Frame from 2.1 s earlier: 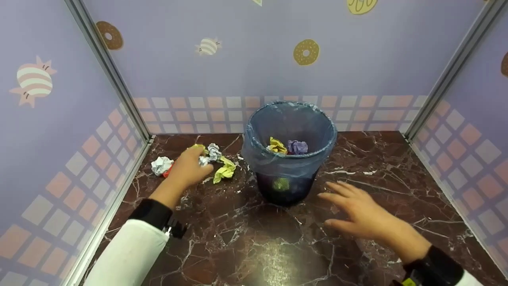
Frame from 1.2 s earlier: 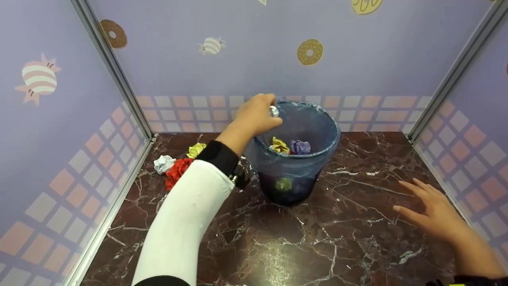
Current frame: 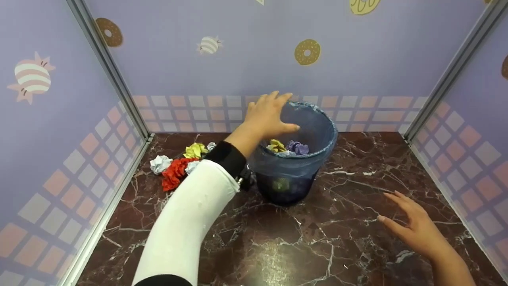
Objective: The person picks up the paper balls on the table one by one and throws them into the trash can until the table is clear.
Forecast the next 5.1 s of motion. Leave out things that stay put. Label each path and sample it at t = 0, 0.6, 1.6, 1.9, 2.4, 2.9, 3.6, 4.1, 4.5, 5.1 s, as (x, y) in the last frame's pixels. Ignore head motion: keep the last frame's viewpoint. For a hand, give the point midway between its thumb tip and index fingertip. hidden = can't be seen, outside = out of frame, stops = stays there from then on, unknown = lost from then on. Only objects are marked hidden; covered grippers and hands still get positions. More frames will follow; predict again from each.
red crumpled paper ball: (170, 183) hidden (176, 177) (173, 186) (166, 196) (164, 200) (171, 177) (209, 136) (252, 109) (297, 119)
left hand: (292, 107) (225, 108) (175, 172) (171, 185) (166, 196) (162, 201) (170, 180) (209, 136) (251, 112) (291, 121)
right hand: (378, 202) (351, 197) (302, 218) (295, 223) (292, 227) (292, 228) (303, 218) (331, 202) (361, 198) (369, 205)

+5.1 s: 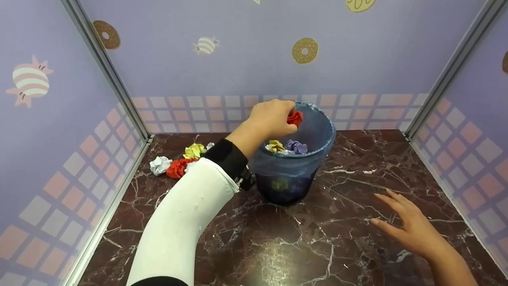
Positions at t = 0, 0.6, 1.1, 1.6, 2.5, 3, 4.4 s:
red crumpled paper ball: (294, 118) (294, 149) stops
yellow crumpled paper ball: (223, 169) (223, 169) (223, 169) (223, 169) (224, 178) (222, 182) (218, 132)
left hand: (288, 120) (295, 109) (261, 94) (221, 121) (224, 172) (222, 179) (216, 135)
right hand: (368, 204) (365, 208) (358, 202) (319, 202) (277, 235) (277, 237) (332, 212)

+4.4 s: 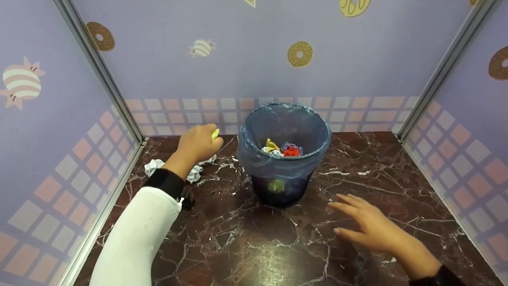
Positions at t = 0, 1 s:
yellow crumpled paper ball: (215, 134) (291, 119)
left hand: (213, 138) (288, 119)
right hand: (328, 213) (398, 189)

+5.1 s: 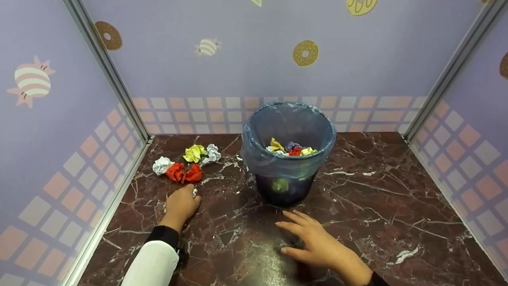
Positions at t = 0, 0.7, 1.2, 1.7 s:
white crumpled paper ball: (194, 191) (197, 185) (205, 146) (241, 104)
left hand: (193, 190) (197, 181) (204, 146) (236, 110)
right hand: (275, 232) (290, 222) (328, 200) (367, 186)

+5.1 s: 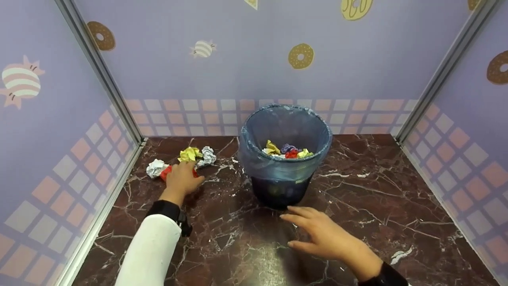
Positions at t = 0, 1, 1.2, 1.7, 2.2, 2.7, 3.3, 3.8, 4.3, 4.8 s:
red crumpled paper ball: (194, 172) hidden hidden hidden hidden (221, 122) (281, 112) (295, 123) (274, 144) (274, 144)
left hand: (197, 166) (195, 185) (196, 186) (196, 186) (201, 167) (221, 123) (280, 114) (293, 125) (301, 114) (260, 95)
right hand: (281, 227) (273, 234) (273, 232) (273, 228) (288, 214) (328, 200) (368, 196) unknown

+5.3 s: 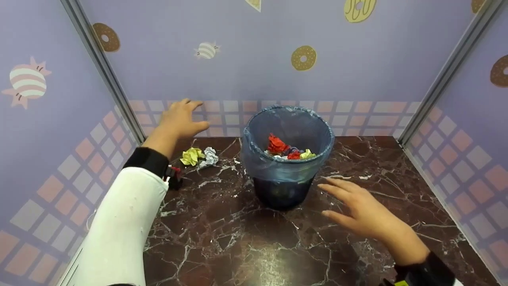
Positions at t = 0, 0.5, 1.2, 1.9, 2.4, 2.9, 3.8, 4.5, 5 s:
red crumpled paper ball: (175, 171) (174, 177) (174, 184) (175, 191) (175, 190) (170, 171) (241, 109) (296, 119) (299, 127)
left hand: (205, 111) (182, 158) (175, 183) (174, 191) (173, 192) (168, 173) (237, 114) (290, 123) (301, 119)
right hand: (318, 196) (283, 215) (271, 233) (271, 234) (272, 233) (286, 221) (372, 183) (401, 193) (396, 192)

